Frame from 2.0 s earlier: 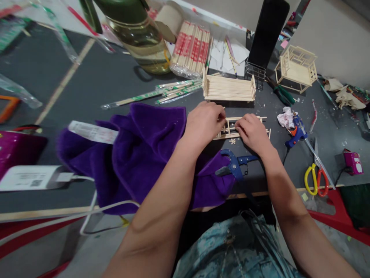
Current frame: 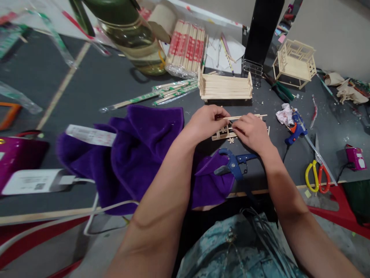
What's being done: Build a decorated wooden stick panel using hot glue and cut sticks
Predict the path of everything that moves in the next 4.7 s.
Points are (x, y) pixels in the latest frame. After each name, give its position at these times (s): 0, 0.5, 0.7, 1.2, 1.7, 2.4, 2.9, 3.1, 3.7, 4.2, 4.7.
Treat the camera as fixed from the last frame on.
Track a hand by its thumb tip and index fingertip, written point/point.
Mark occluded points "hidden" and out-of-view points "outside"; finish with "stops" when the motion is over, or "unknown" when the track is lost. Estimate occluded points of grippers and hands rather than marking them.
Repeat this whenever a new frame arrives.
left hand: (228, 122)/(229, 122) (227, 122)/(229, 122) (226, 122)/(229, 122) (227, 123)/(229, 122) (231, 128)/(229, 121) (231, 129)/(229, 123) (232, 130)/(229, 124) (231, 130)/(230, 124) (230, 125)/(231, 126) (231, 125)/(230, 126) (232, 122)/(230, 123)
right hand: (231, 127)/(231, 130) (231, 127)/(230, 131) (230, 127)/(231, 131) (231, 127)/(231, 130) (233, 127)/(232, 127) (278, 119)/(275, 121) (237, 130)/(234, 131) (238, 130)/(236, 131) (237, 131)/(234, 134) (237, 132)/(233, 134) (236, 129)/(233, 132)

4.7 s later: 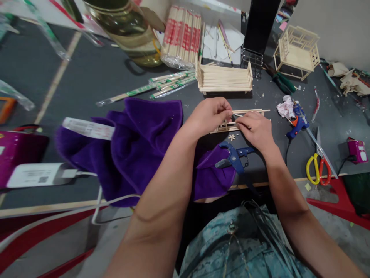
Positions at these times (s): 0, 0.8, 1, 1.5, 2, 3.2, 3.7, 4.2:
right hand: (236, 122)/(233, 125) (236, 121)/(234, 125) (236, 119)/(233, 123) (235, 119)/(233, 122) (241, 119)/(237, 119) (258, 110)/(257, 103) (259, 107)/(260, 98) (234, 119)/(229, 121)

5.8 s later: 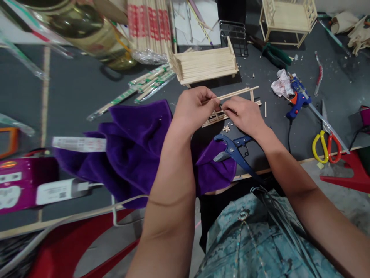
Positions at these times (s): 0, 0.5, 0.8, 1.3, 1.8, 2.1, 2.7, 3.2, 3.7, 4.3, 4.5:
left hand: (217, 102)/(217, 105) (219, 105)/(217, 105) (218, 105)/(216, 104) (221, 109)/(215, 104) (222, 109)/(215, 104) (222, 110)/(216, 103) (216, 104)/(218, 102) (219, 109)/(215, 103) (219, 110)/(217, 103) (220, 108)/(218, 102) (220, 107)/(218, 102)
right hand: (225, 108)/(221, 112) (229, 109)/(222, 110) (240, 100)/(231, 99) (274, 105)/(269, 106) (248, 105)/(243, 106) (229, 105)/(224, 106) (227, 105)/(222, 110) (226, 104)/(221, 109) (246, 95)/(241, 99) (266, 106)/(266, 111) (273, 101)/(274, 107)

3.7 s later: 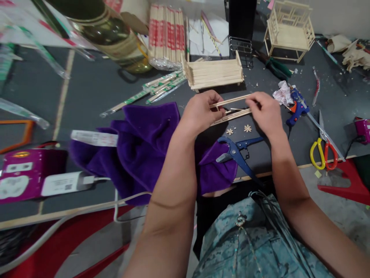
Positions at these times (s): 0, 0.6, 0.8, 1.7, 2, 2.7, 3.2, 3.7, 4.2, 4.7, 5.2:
short cut wooden stick: (266, 115) (266, 115) (266, 115) (266, 115) (266, 115) (266, 115) (266, 115) (266, 115) (266, 115) (265, 113) (230, 106)
blue hot glue gun: (298, 106) (298, 106) (298, 106) (298, 106) (298, 106) (297, 105) (306, 95) (309, 92) (293, 101) (289, 104) (289, 104)
right hand: (249, 102)/(244, 105) (267, 113)/(267, 118) (273, 109)/(275, 114) (340, 124)/(337, 122) (329, 126)/(327, 129) (299, 108)/(300, 118) (302, 103)/(307, 106) (305, 101)/(308, 95) (296, 104)/(293, 110) (270, 116)/(269, 120) (235, 108)/(236, 112)

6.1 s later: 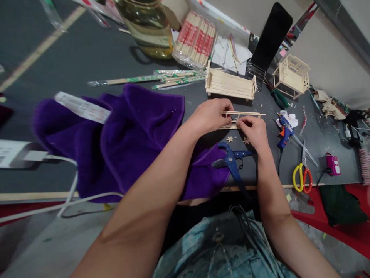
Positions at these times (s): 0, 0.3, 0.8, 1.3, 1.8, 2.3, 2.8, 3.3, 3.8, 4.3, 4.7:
short cut wooden stick: (238, 119) (238, 119) (238, 118) (238, 118) (237, 118) (237, 118) (266, 128) (258, 126) (250, 123) (241, 120) (238, 119)
right hand: (238, 122)/(236, 124) (238, 122)/(235, 125) (238, 122)/(236, 125) (238, 122)/(235, 125) (237, 122)/(235, 125) (237, 122)/(234, 125) (266, 130)/(264, 134) (247, 123)/(245, 127) (244, 120)/(243, 124) (242, 120)/(239, 124) (239, 120)/(236, 124)

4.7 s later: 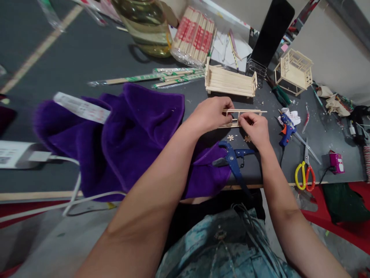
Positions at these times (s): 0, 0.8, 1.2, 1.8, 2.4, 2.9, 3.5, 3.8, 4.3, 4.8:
short cut wooden stick: (239, 117) (238, 116) (238, 117) (238, 117) (238, 117) (238, 117) (257, 127) (260, 132) stops
right hand: (240, 118)/(237, 122) (239, 119)/(237, 123) (239, 119)/(237, 123) (238, 119)/(237, 123) (239, 119)/(237, 124) (238, 119)/(237, 123) (257, 125)/(257, 129) (262, 131)/(261, 133) (266, 133)/(265, 131) (263, 138)/(265, 142)

